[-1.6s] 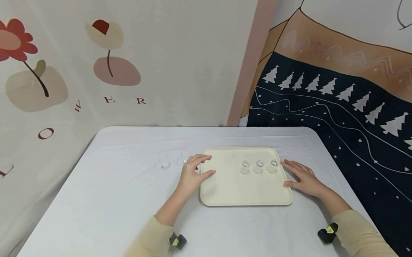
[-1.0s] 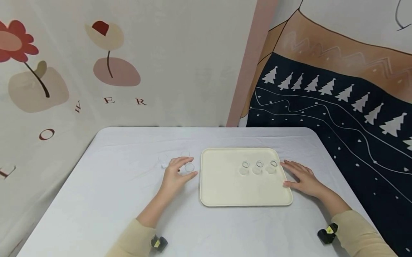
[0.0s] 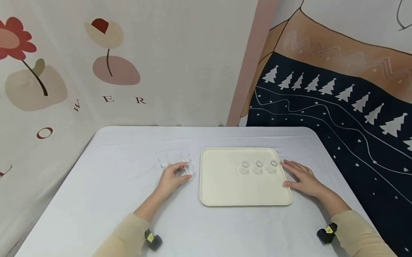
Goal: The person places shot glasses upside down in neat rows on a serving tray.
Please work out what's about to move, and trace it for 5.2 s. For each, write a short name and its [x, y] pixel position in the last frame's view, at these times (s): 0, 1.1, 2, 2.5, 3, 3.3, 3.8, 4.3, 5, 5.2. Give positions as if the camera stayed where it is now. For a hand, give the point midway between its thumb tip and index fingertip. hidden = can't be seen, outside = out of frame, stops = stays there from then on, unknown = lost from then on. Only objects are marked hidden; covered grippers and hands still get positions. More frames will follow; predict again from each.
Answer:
clear shot glass: [189, 170] [190, 170] [203, 164] [216, 162] [226, 164] [230, 167] stops
left hand: [183, 171] [186, 175] [200, 166] [211, 161] [223, 161] [227, 163] [228, 165] [228, 164] [209, 159] [201, 158]

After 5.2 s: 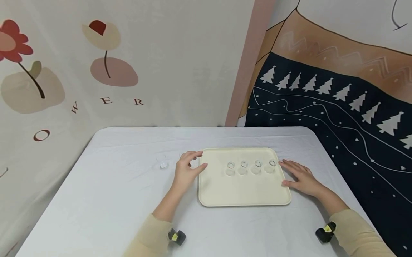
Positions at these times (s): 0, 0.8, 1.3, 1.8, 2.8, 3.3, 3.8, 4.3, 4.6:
clear shot glass: [163, 162] [163, 162] [163, 162] [162, 161] [162, 161] [164, 158] [172, 162] [187, 163] [196, 162]
left hand: [199, 159] [162, 158] [153, 158] [155, 161] [156, 165] [160, 163] [169, 163] [181, 162] [190, 160]

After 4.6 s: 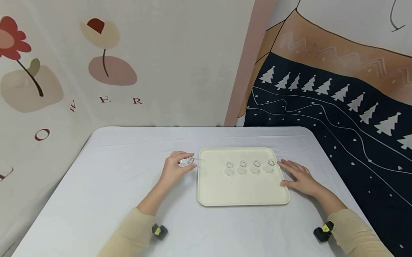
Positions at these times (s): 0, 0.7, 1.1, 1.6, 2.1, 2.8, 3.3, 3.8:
clear shot glass: [196, 162] [214, 166] [216, 168] stops
left hand: [189, 160] [210, 162] [213, 164] [214, 166] [212, 163] [194, 160] [177, 156] [175, 155]

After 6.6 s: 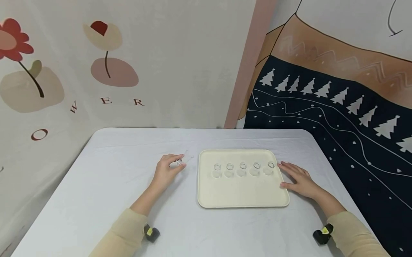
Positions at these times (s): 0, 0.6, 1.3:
clear shot glass: [182, 161] [191, 162] hidden

